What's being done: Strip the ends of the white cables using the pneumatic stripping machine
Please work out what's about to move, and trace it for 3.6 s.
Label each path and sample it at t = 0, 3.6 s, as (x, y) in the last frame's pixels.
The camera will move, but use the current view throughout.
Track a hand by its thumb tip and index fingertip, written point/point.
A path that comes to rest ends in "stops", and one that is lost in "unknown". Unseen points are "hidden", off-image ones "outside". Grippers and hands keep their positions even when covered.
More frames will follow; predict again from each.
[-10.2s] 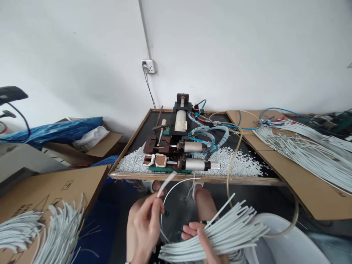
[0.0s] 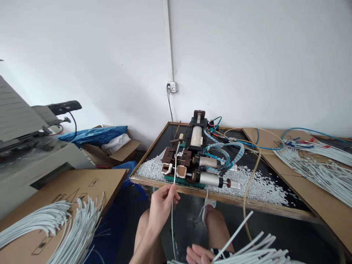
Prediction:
left hand: (177, 184)/(179, 193) (172, 190)/(174, 196)

